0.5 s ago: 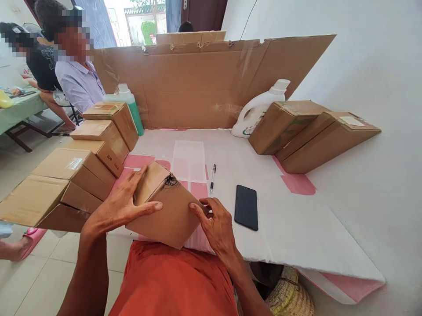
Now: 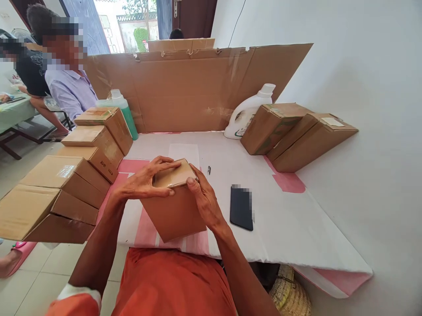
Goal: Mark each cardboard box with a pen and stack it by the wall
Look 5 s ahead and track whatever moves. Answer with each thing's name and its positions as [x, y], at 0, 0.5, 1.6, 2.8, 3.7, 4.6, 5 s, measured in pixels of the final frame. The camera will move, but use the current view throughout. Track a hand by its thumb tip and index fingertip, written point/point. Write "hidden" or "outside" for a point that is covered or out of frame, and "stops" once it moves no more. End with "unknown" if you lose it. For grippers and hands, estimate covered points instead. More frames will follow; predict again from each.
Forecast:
black and clear pen: [209, 171] [209, 171] [209, 171] [221, 187] [215, 192] [235, 169] [208, 182]
left hand: [175, 194]/[184, 166] [170, 187]/[171, 170] [174, 183]/[172, 170] [183, 187]/[177, 161] [188, 189]/[184, 165] [190, 193]/[183, 165] [185, 191]/[180, 164]
right hand: [189, 176]/[187, 162] [183, 178]/[179, 164] [183, 183]/[178, 169] [201, 179]/[201, 179] [193, 181]/[192, 179] [217, 168]/[212, 177] [205, 187]/[208, 193]

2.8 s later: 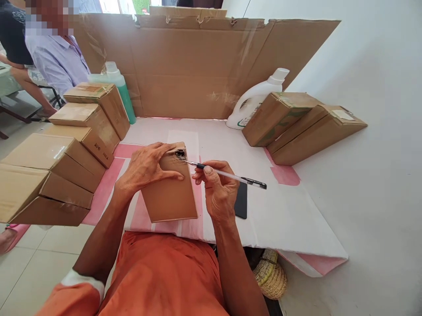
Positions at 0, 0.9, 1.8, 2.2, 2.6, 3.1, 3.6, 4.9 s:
black and clear pen: [228, 175] [224, 181] [242, 156] [206, 170] stops
black smartphone: [241, 200] [241, 200] [241, 200] [241, 200] [238, 194] [234, 199] [222, 192] [234, 188]
left hand: [183, 174]/[178, 147] [188, 176]/[184, 151] [189, 180]/[183, 151] [185, 178]/[180, 150] [186, 179]/[183, 152] [187, 179]/[180, 153] [184, 175]/[181, 151] [184, 176]/[175, 149]
right hand: [204, 166]/[204, 166] [195, 167]/[194, 166] [219, 156]/[213, 165] [203, 175]/[205, 181] [228, 197]/[248, 200] [227, 202]/[231, 201] [220, 198]/[208, 183] [244, 183]/[241, 196]

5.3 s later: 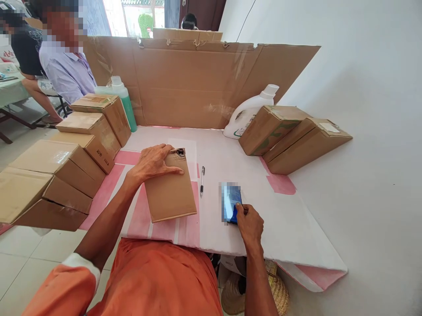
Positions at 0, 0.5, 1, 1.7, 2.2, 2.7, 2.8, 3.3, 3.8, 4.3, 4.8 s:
plain taped cardboard box: [169, 187] [162, 186] [176, 193] [148, 160] [126, 143] [132, 133] stops
narrow cardboard box with white label: [306, 146] [306, 146] [306, 146] [306, 146] [306, 146] [306, 146] [306, 146] [307, 143] [291, 139] [220, 139] [171, 152]
left hand: [182, 170]/[173, 153] [149, 158]/[151, 157] [142, 178]/[151, 182] [132, 168]/[136, 168] [131, 159]/[121, 160] unknown
right hand: [239, 204]/[238, 208] [175, 212]/[179, 189] [204, 186]/[199, 183] [159, 169]/[162, 159] [142, 152]/[140, 153] [149, 148]/[153, 143] [210, 143]/[210, 140] [322, 145]/[324, 152] [334, 147]/[308, 147] [264, 153]/[254, 138] [190, 169]/[184, 162]

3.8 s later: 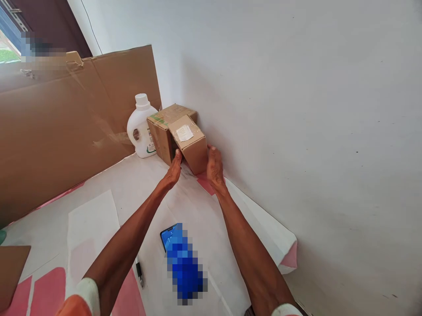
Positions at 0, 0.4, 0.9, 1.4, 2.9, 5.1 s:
narrow cardboard box with white label: [189, 145] [109, 209] [54, 274] [83, 279] [85, 315] outside
left hand: [177, 149]/[185, 146] [104, 262]/[114, 227] outside outside outside outside
right hand: [215, 147]/[203, 149] [140, 240]/[132, 201] outside/[70, 289] unknown

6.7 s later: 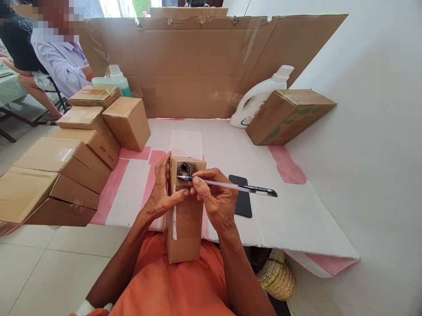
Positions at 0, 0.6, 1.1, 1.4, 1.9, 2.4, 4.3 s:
narrow cardboard box with white label: [185, 211] [185, 210] [185, 211] [180, 209] [183, 196] [189, 190] [176, 188]
black and clear pen: [228, 185] [241, 182] [243, 180] [283, 160] [217, 170] [216, 178] [216, 178]
black smartphone: [241, 197] [241, 197] [241, 197] [241, 197] [241, 197] [241, 193] [205, 191]
left hand: [189, 190]/[173, 154] [188, 190]/[169, 153] [189, 191]/[169, 153] [180, 186]/[162, 154] [184, 178]/[165, 141] [196, 187]/[173, 141] [183, 188]/[168, 153]
right hand: [193, 176]/[193, 179] [205, 172]/[205, 180] [200, 164]/[201, 168] [246, 150]/[238, 159] [210, 181]/[215, 181] [230, 198]/[251, 199] [199, 199]/[195, 185]

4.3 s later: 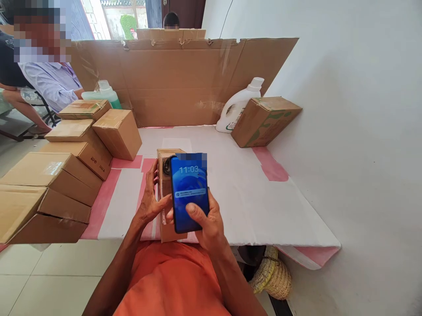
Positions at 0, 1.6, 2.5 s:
narrow cardboard box with white label: [167, 193] [161, 199] [114, 164]
black smartphone: [190, 192] [225, 193] [225, 193]
left hand: [174, 193]/[158, 161] [142, 191]/[156, 187] [114, 184]/[116, 180]
right hand: [187, 201]/[184, 188] [186, 181]/[167, 183] [125, 194]/[127, 175]

